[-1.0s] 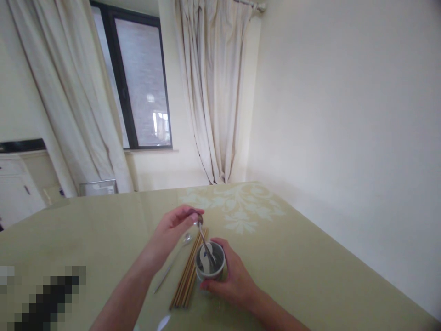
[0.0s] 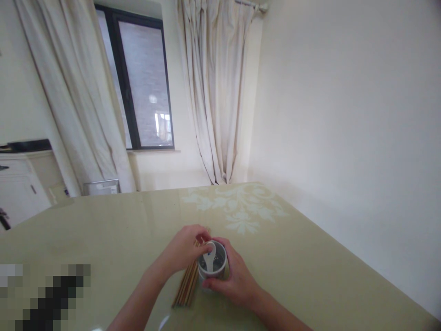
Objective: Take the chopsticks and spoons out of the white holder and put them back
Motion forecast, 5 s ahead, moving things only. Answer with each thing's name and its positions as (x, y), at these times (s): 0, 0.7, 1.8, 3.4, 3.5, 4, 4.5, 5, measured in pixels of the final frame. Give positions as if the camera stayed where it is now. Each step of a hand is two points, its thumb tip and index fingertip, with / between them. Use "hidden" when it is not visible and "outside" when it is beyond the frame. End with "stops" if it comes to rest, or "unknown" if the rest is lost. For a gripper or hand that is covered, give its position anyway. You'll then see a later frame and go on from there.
white utensil holder: (213, 268) (213, 267) (223, 251) (214, 268) stops
white ceramic soup spoon: (209, 255) (166, 244) hidden hidden hidden hidden (158, 243) (158, 243)
larger metal spoon: (171, 254) (171, 254) (184, 237) hidden hidden hidden hidden hidden
bunch of wooden chopsticks: (189, 278) (189, 278) (189, 278) (165, 265) (165, 265) (183, 241) hidden hidden
left hand: (211, 242)/(210, 242) (175, 225)/(171, 226) (189, 243)/(191, 238) (175, 253)/(184, 237) (177, 251)/(183, 238) (181, 246)/(182, 246) unknown
right hand: (204, 288)/(210, 242) (204, 286)/(212, 242) (216, 259)/(225, 230) (208, 292)/(215, 240) (207, 294)/(214, 240) (214, 282)/(219, 236) (210, 211)/(206, 204) (214, 207)/(209, 208)

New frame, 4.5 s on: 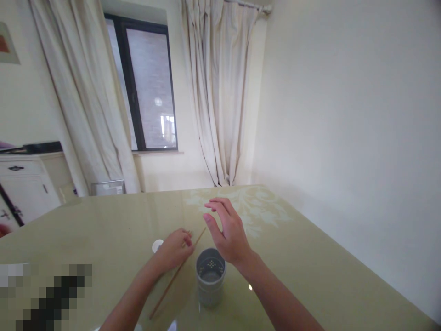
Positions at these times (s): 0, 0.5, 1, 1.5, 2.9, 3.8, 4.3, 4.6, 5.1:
wooden chopstick: hidden (202, 240) (217, 229) (209, 242) (206, 245) stops
wooden chopstick: hidden hidden hidden hidden hidden (171, 267) (197, 242) (221, 225) (213, 242)
right hand: (209, 215)/(205, 208) (212, 212)/(207, 212) (221, 204)/(219, 208) (209, 220)/(206, 227) (210, 217)/(209, 222) (213, 215)/(209, 221) (212, 214)/(207, 215) (225, 203)/(220, 204) (210, 228)/(211, 237)

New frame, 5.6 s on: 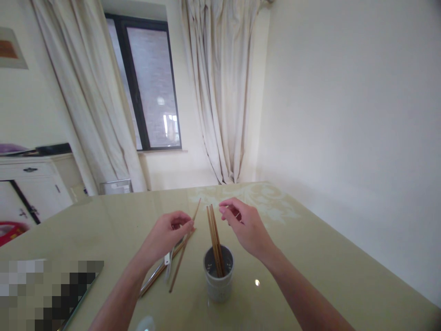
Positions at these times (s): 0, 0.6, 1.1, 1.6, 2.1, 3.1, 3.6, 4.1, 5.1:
wooden chopstick: (185, 244) (232, 212) (222, 237) hidden hidden hidden hidden hidden hidden
wooden chopstick: hidden hidden hidden (180, 257) (202, 246) (223, 237) hidden hidden hidden
wooden chopstick: hidden hidden hidden hidden hidden (188, 242) (179, 257) (186, 216) (206, 226)
left hand: (195, 223)/(193, 228) (190, 228)/(188, 237) (180, 245)/(182, 246) (184, 244)/(185, 247) (212, 226)/(209, 228) (181, 245)/(182, 246) (191, 233)/(191, 235) (190, 201)/(186, 202) (209, 202)/(208, 200)
right hand: (220, 209)/(218, 209) (238, 195)/(231, 193) (218, 219)/(217, 226) (218, 220)/(216, 229) (215, 214)/(209, 214) (222, 221)/(223, 231) (223, 222)/(227, 233) (224, 247)/(230, 240) (231, 235)/(230, 237)

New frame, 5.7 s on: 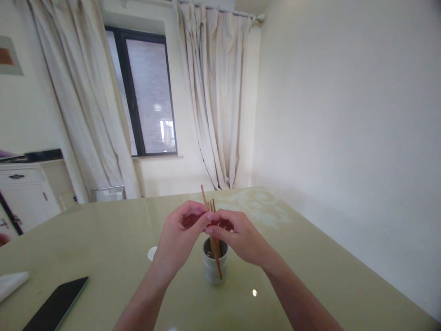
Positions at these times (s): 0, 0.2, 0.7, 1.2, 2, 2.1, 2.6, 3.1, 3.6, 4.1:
white ceramic soup spoon: (152, 254) (152, 254) (152, 254) (156, 254) (214, 231) (218, 222) (219, 241) (223, 248) stops
larger metal spoon: (159, 263) (159, 263) (159, 263) (159, 263) (159, 263) (159, 263) (159, 262) (193, 229) (223, 222) (213, 243)
bunch of wooden chopsticks: hidden hidden hidden (212, 231) (212, 231) (212, 231) (212, 231) (212, 231) (210, 231) (215, 222)
wooden chopstick: (212, 231) (220, 212) (219, 226) hidden hidden hidden hidden hidden hidden hidden
left hand: (215, 214)/(209, 214) (204, 208)/(202, 204) (167, 245)/(166, 246) (158, 248)/(154, 243) (208, 218)/(203, 216) (193, 221)/(191, 220) (170, 250)/(167, 249) (201, 218)/(197, 217) (211, 241)/(209, 241) (200, 237)/(201, 239)
right hand: (207, 225)/(208, 230) (217, 212)/(215, 217) (218, 221)/(219, 229) (214, 227)/(219, 237) (217, 210)/(215, 214) (223, 207)/(221, 210) (221, 232)/(223, 235) (213, 216)/(210, 213) (231, 203)/(227, 209) (214, 224)/(214, 233)

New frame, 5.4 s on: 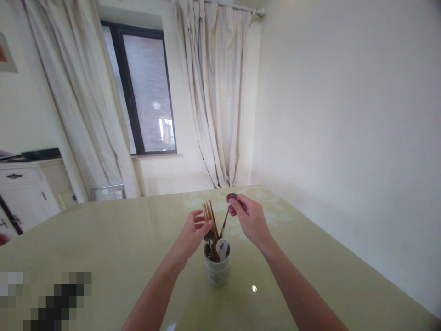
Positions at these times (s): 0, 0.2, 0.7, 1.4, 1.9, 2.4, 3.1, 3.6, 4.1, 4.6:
white utensil holder: (217, 264) (217, 264) (217, 264) (222, 261) (260, 238) (260, 238) (260, 238) (260, 238) (250, 242) (217, 267)
slender metal spoon: (226, 217) (223, 225) (221, 229) (268, 215) stops
bunch of wooden chopsticks: (212, 229) (212, 229) (215, 230) (262, 213) stops
left hand: (214, 218)/(205, 212) (217, 220)/(216, 222) (216, 218)/(218, 220) (196, 248)/(201, 244) (197, 254)/(196, 269) unknown
right hand: (230, 198)/(229, 206) (223, 211)/(223, 223) (223, 224)/(225, 233) (216, 264)/(223, 245) (253, 234)/(262, 226) (253, 232)/(265, 217) (229, 291)/(207, 273) (255, 229)/(275, 215) (242, 243)/(250, 228) (207, 283)/(214, 248)

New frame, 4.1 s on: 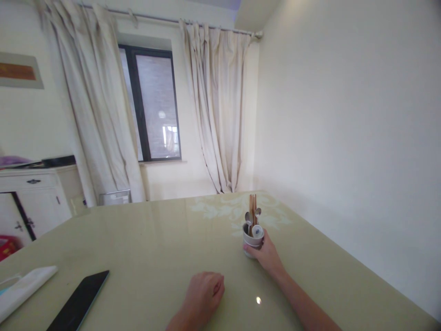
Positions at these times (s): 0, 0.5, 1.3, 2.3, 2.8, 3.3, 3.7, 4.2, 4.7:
white utensil holder: (253, 242) (223, 262) (219, 272) stops
bunch of wooden chopsticks: (254, 213) (254, 213) (254, 213) (214, 223) (216, 236) (218, 237) (221, 240) (228, 239) (221, 229)
left hand: (220, 283)/(214, 292) (203, 249)/(203, 266) (207, 213)/(215, 217) (211, 202)/(210, 208) (217, 222)/(213, 220) (215, 226)/(214, 226) (220, 226)/(217, 227) (233, 231)/(233, 231) (215, 208)/(216, 214)
right hand: (245, 243)/(252, 230) (214, 277)/(220, 247) (209, 294)/(213, 254) (209, 296)/(212, 250) (210, 297)/(212, 251) (210, 298)/(211, 252) (209, 297)/(211, 253) (210, 296)/(211, 249) (210, 296)/(211, 253)

